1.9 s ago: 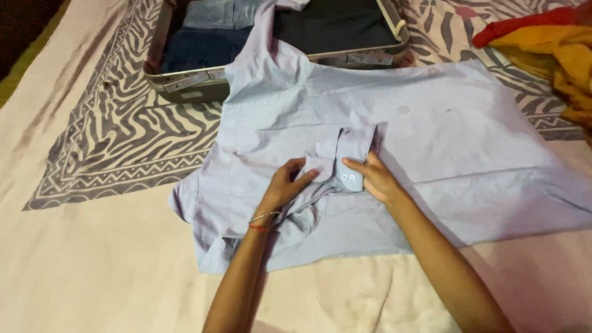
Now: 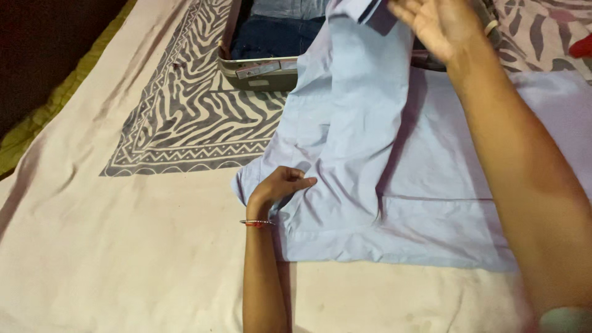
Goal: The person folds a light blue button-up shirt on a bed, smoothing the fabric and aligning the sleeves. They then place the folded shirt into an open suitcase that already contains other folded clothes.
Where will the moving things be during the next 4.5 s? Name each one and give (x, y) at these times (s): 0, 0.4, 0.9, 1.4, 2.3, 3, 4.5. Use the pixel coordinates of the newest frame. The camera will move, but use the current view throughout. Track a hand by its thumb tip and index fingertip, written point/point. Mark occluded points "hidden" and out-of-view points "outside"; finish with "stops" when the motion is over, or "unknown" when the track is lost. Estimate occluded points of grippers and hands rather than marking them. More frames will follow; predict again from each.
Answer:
light blue button-up shirt: (416, 166) (418, 170) (430, 158) (429, 155) (424, 158) (435, 161) (447, 159)
left hand: (313, 182)/(299, 191) (313, 189)/(302, 179) (318, 190)/(300, 167) (436, 251)/(445, 216) (523, 289)/(535, 239) (459, 225)/(445, 192) (400, 217)/(390, 182)

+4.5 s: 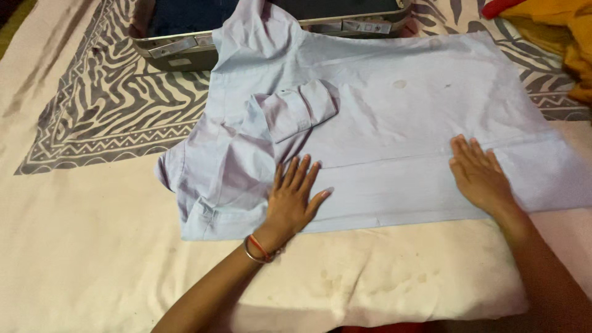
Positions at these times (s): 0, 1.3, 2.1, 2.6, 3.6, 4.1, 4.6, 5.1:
light blue button-up shirt: (370, 134) (340, 142) (357, 130) (350, 135) (357, 136) (338, 144) (348, 140) (349, 132)
left hand: (328, 193)/(317, 162) (231, 169)/(222, 173) (277, 210)/(282, 195) (327, 202)/(331, 195) (286, 231)/(290, 208) (222, 239)/(219, 228) (226, 232)/(223, 228) (331, 177)/(318, 144)
right hand: (453, 164)/(456, 140) (367, 51)/(364, 50) (483, 144)/(489, 130) (485, 153)/(483, 147) (513, 160)/(531, 150) (345, 143)/(342, 130) (302, 153)/(301, 145) (294, 184)/(297, 154)

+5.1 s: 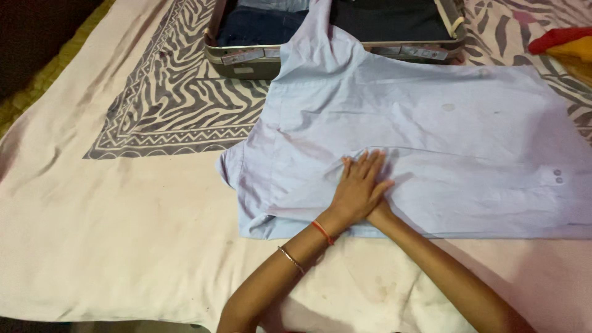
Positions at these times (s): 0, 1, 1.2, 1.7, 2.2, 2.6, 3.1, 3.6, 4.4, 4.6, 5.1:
light blue button-up shirt: (407, 143) (409, 152) (414, 150) (412, 148) (410, 155) (410, 152) (410, 149) (414, 153) (413, 151) (414, 155) (419, 146)
left hand: (387, 184)/(377, 152) (369, 183)/(349, 159) (395, 177)/(378, 151) (429, 185)/(422, 162) (392, 177)/(385, 155) (382, 169)/(374, 148) (380, 166)/(373, 146) (379, 167)/(373, 147) (293, 185)/(296, 170) (266, 169)/(268, 162) (440, 181)/(425, 157)
right hand: (342, 189)/(347, 161) (436, 171)/(447, 150) (436, 170)/(447, 149) (437, 168)/(446, 147) (510, 170)/(519, 154) (511, 170)/(519, 153) (396, 183)/(399, 161) (474, 178)/(476, 158) (518, 179)/(518, 159) stops

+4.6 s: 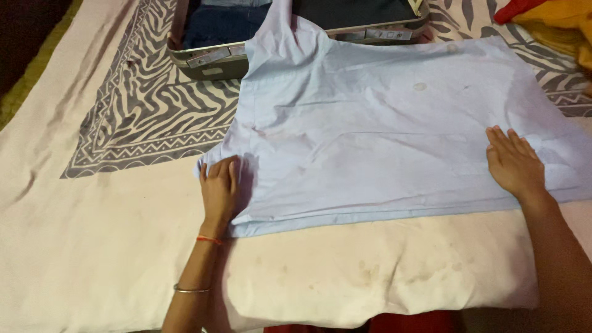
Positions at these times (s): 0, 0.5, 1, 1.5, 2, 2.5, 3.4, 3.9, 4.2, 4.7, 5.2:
light blue button-up shirt: (388, 134) (394, 124) (384, 136) (392, 132) (390, 132) (391, 131) (383, 167) (392, 181) (384, 185) (376, 193) (373, 186)
left hand: (239, 164)/(241, 157) (416, 158)/(401, 135) (383, 161)/(368, 138) (320, 161)/(312, 139) (342, 216)/(353, 191) (320, 215)/(334, 185) (316, 275)/(329, 234) (230, 171)/(216, 166) (217, 175)/(199, 160) (339, 129)/(333, 121) (322, 99)/(324, 86)
right hand: (493, 147)/(491, 128) (493, 144)/(493, 125) (491, 147)/(490, 127) (495, 150)/(494, 130) (462, 218)/(448, 176) (540, 193)/(501, 160) (523, 250)/(492, 201) (420, 175)/(410, 148) (422, 148)/(416, 131) (386, 123)/(379, 117) (396, 107)/(391, 95)

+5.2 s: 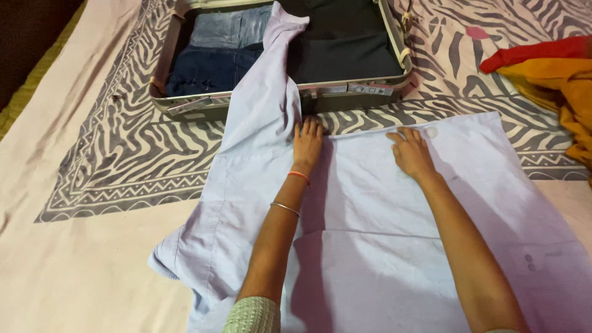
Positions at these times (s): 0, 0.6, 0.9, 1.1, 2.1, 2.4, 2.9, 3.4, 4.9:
light blue button-up shirt: (370, 231) (367, 237) (371, 236) (374, 239) (386, 263) (380, 261) (358, 256) (368, 267) (372, 258)
left hand: (317, 136)/(319, 123) (317, 141)/(317, 136) (320, 144)/(319, 139) (324, 155)/(324, 151) (260, 173)/(247, 158) (239, 184)/(231, 179) (232, 185)/(234, 164) (295, 136)/(275, 113) (266, 192)/(254, 174)
right hand: (394, 148)/(389, 135) (449, 138)/(439, 128) (472, 135)/(470, 128) (490, 144)/(489, 140) (430, 167)/(421, 153) (344, 134)/(338, 121) (311, 100)/(292, 90) (284, 118)/(283, 106) (313, 204)/(312, 182)

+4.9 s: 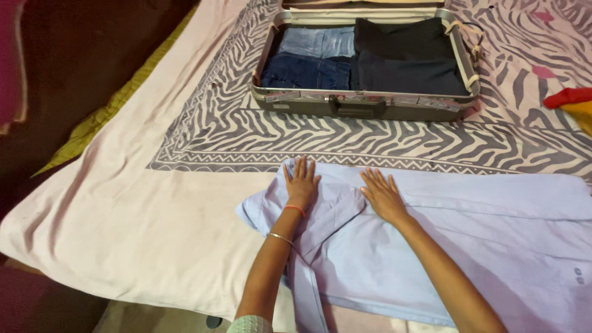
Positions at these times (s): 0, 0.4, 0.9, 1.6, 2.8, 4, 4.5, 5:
light blue button-up shirt: (407, 245) (427, 238) (413, 241) (415, 239) (417, 243) (412, 232) stops
left hand: (321, 176)/(313, 160) (372, 174)/(365, 158) (373, 181)/(359, 162) (427, 173)/(418, 156) (423, 175)/(416, 158) (426, 171)/(419, 153) stops
right hand: (362, 190)/(363, 172) (363, 194)/(363, 172) (397, 183)/(402, 166) (424, 178)/(430, 160) (519, 175)/(532, 162) (481, 162)/(492, 148) (444, 164)/(448, 148) (501, 162)/(511, 149)

